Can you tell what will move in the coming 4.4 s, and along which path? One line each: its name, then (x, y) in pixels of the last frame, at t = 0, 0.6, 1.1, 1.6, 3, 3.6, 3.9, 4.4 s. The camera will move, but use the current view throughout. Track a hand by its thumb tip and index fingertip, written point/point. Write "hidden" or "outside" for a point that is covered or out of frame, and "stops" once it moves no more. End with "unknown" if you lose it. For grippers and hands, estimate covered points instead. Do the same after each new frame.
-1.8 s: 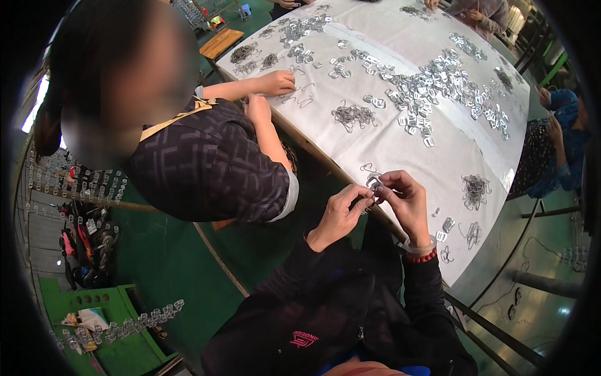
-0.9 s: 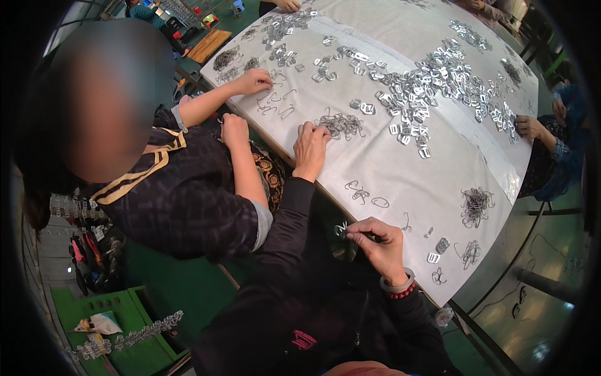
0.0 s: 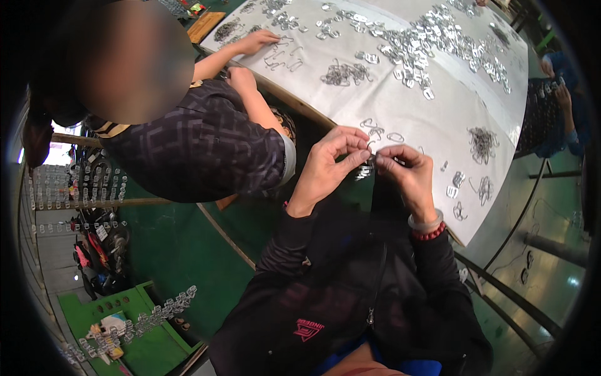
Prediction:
chain of metal buckles and wire hooks: (363, 170) (372, 161) (363, 169) (369, 165) (362, 168) (367, 161) (369, 164) (367, 172)
silver metal buckle: (428, 94) (426, 94) (425, 94) (368, 149) (363, 163) hidden hidden hidden
thin wire hook: hidden hidden hidden hidden (348, 116) (364, 155) hidden hidden
left hand: (368, 153)/(366, 148) (361, 152)/(359, 149) (353, 161)/(353, 160) (366, 165)/(365, 162) (343, 121)/(343, 117) (364, 164)/(359, 161) (363, 161)/(360, 157) (359, 169)/(358, 165)
right hand: (379, 159)/(379, 155) (421, 134)/(419, 124) (429, 95)/(428, 88) (379, 154)/(375, 147) (371, 171)/(367, 164) (377, 166)/(375, 159) (383, 159)/(376, 154) (431, 87)/(431, 80)

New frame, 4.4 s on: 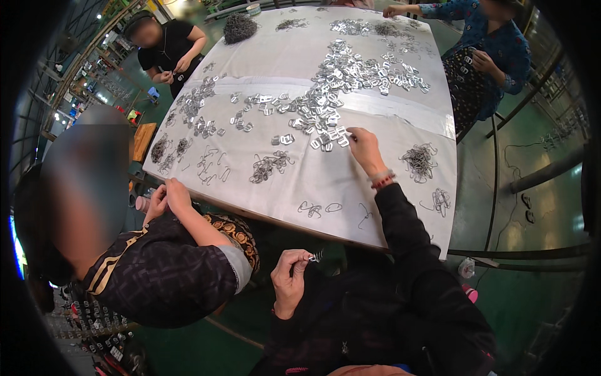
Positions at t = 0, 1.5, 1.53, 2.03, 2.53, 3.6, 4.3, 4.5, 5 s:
chain of metal buckles and wire hooks: (315, 258) (310, 257) (310, 256) (313, 258) (308, 268) (300, 256) (305, 241) (301, 242) (302, 253)
silver metal buckle: (347, 137) (300, 252) (301, 252) (306, 260) hidden hidden hidden hidden hidden
silver metal buckle: hidden (342, 142) (342, 142) (342, 142) (342, 142) (348, 136) (298, 234) (298, 239) (297, 250)
thin wire hook: hidden hidden hidden (261, 178) (304, 243) hidden hidden hidden hidden
left hand: (307, 258)/(305, 255) (265, 173)/(262, 173) (266, 173)/(263, 174) (259, 176)/(257, 178) (301, 248)/(297, 243) (298, 253)/(295, 251) (304, 245)/(300, 242) (291, 238)/(287, 230) (266, 183)/(265, 185)
right hand: (350, 137)/(348, 130) (319, 259)/(316, 253) (319, 259)/(316, 252) (320, 257)/(319, 253) (315, 246)/(312, 240) (345, 139)/(349, 134) (310, 236)/(305, 230) (310, 242)/(304, 237) (311, 253)/(304, 249)

